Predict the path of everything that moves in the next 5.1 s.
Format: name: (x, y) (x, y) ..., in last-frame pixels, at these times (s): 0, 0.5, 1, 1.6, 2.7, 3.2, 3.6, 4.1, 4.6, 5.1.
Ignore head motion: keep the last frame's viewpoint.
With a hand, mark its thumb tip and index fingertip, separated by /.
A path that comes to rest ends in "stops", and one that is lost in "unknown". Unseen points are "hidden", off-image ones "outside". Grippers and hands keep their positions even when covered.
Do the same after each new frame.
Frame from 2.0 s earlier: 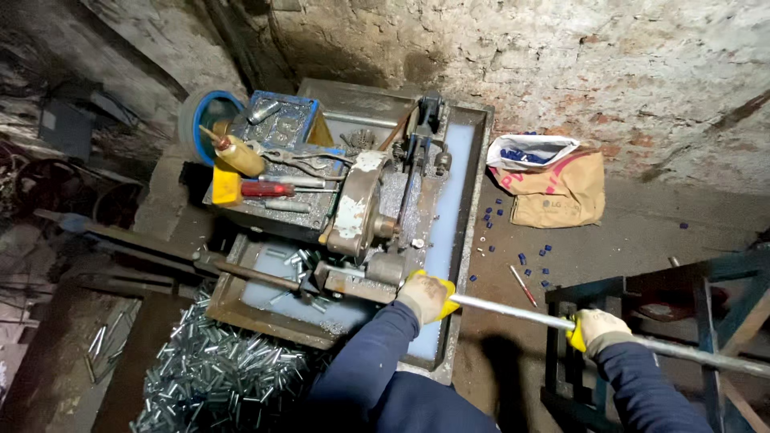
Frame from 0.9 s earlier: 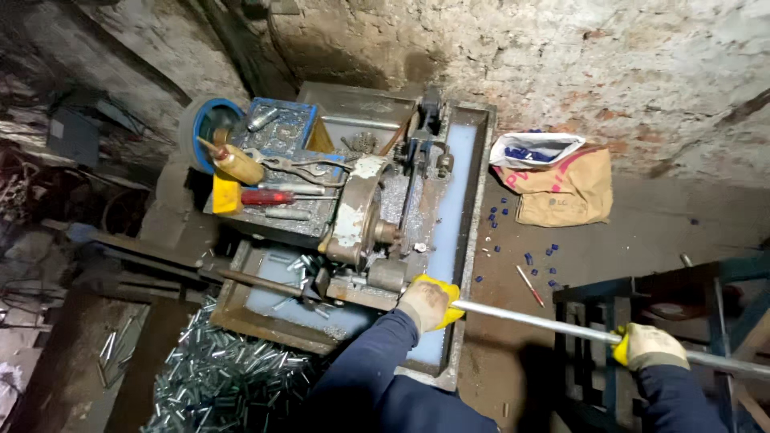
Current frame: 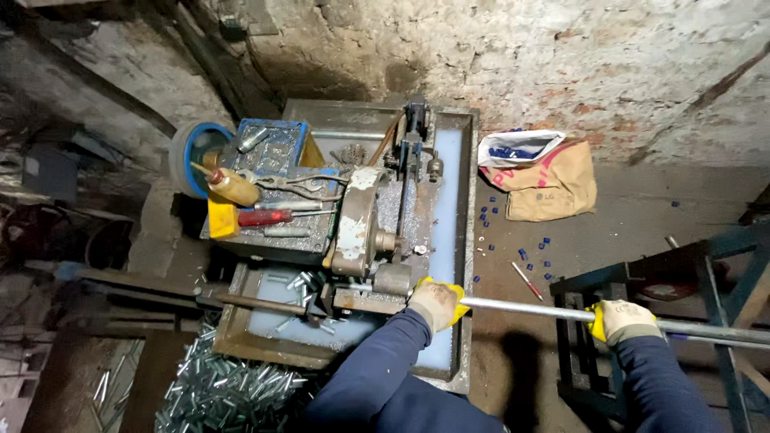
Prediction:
right hand: (596, 319)/(597, 320) (579, 307)/(596, 306) (580, 335)/(596, 328) (595, 325)/(604, 311) (586, 326)/(597, 317) (596, 325)/(600, 318) (590, 317)/(595, 296) (578, 316)/(596, 326) (592, 319)/(595, 314) (588, 317)/(598, 303)

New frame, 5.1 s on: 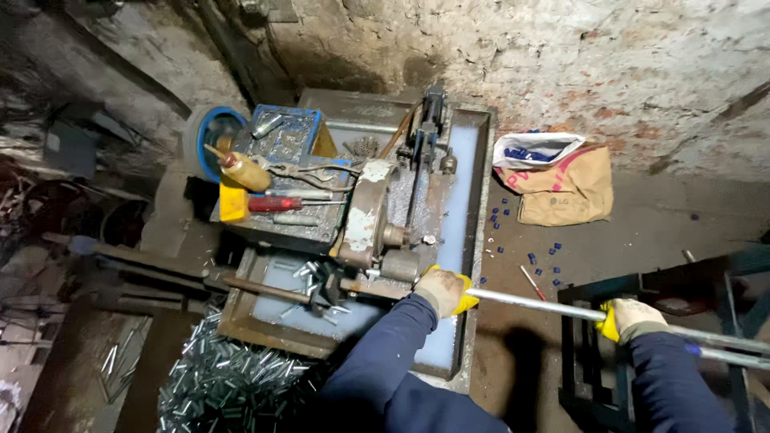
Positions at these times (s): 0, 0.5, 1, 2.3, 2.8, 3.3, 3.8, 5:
long silver metal pipe: (573, 310) (577, 326) (577, 323) (573, 322) (578, 318) (577, 305) (578, 322) (574, 328)
left hand: (477, 300)/(462, 294) (474, 314)/(460, 306) (475, 309)/(460, 302) (476, 310)/(461, 305) (476, 304)/(462, 300) (478, 294)/(460, 287) (479, 310)/(462, 305) (473, 316)/(459, 310)
right hand: (597, 327)/(607, 313) (636, 346)/(632, 331) (607, 330)/(613, 328) (591, 326)/(604, 329) (605, 333)/(615, 324) (600, 321)/(614, 315) (622, 337)/(630, 333) (607, 340)/(613, 339)

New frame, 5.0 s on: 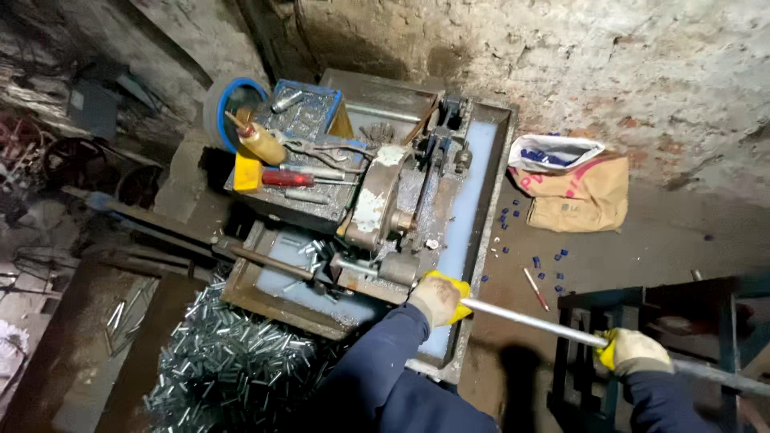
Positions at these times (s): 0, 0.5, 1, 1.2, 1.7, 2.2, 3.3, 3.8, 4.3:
long silver metal pipe: (570, 333) (574, 325) (574, 317) (569, 314) (573, 329) (575, 320) (575, 326) (574, 325) (572, 317)
left hand: (471, 311)/(458, 304) (475, 303)/(460, 297) (479, 296)/(462, 290) (476, 293)/(462, 285) (478, 307)/(459, 298) (477, 298)/(461, 293) (476, 304)/(462, 292) (474, 301)/(460, 295) (477, 295)/(462, 286)
right hand: (602, 349)/(608, 349) (603, 342)/(615, 339) (603, 335)/(614, 325) (586, 330)/(606, 322) (590, 347)/(602, 339) (596, 337)/(608, 329) (601, 339)/(610, 335) (603, 337)/(611, 335) (597, 323)/(609, 326)

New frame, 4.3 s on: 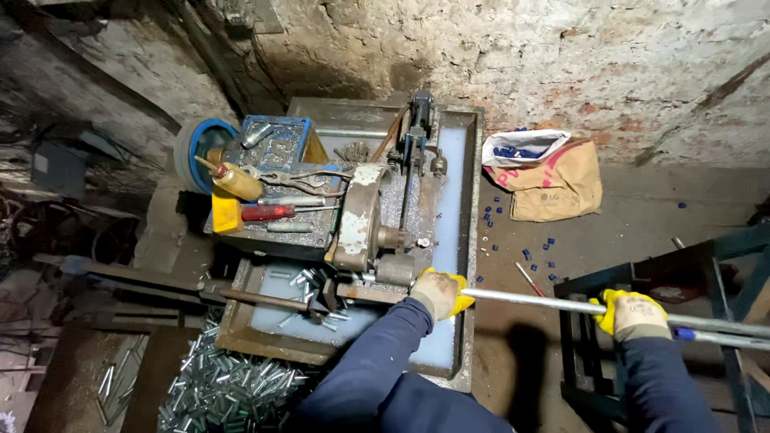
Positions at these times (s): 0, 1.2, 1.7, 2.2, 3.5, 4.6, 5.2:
right hand: (593, 307)/(604, 308) (595, 323)/(608, 309) (631, 318)/(637, 318) (599, 328)/(610, 321) (576, 322)/(599, 313) (590, 314)/(594, 299) (624, 332)/(623, 320)

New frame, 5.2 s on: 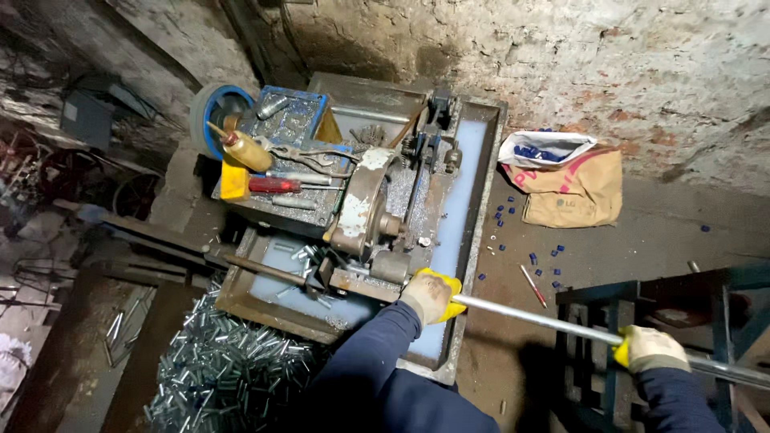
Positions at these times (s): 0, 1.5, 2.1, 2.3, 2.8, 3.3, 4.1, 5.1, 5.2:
long silver metal pipe: (565, 327) (562, 320) (567, 322) (567, 317) (567, 310) (566, 325) stops
left hand: (465, 308)/(451, 298) (464, 301)/(448, 293) (467, 302)/(453, 293) (468, 299)/(453, 292) (469, 292)/(454, 285) (465, 308)/(451, 296) stops
right hand: (619, 352)/(620, 339) (575, 338)/(601, 326) (591, 335)/(597, 329) (591, 335)/(603, 325) (599, 329)/(603, 317) (598, 347)/(611, 338) (595, 337)/(599, 331) (584, 345)/(595, 333) (591, 340)/(598, 332)

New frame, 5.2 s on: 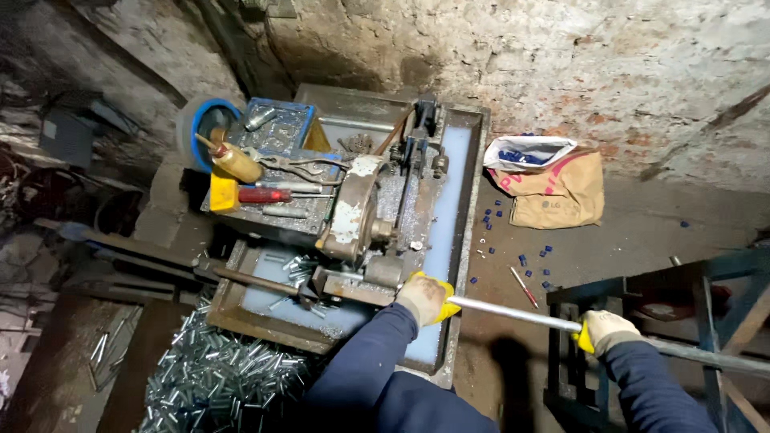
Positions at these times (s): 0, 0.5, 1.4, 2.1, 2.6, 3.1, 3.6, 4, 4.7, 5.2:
right hand: (581, 339)/(587, 332) (583, 334)/(595, 325) (590, 342)/(595, 335) (587, 337)/(597, 332) (576, 313)/(591, 315) (578, 341)/(586, 335) (580, 329)/(583, 324) (575, 320)/(582, 320) (572, 335)/(576, 333) (574, 335)/(580, 332)

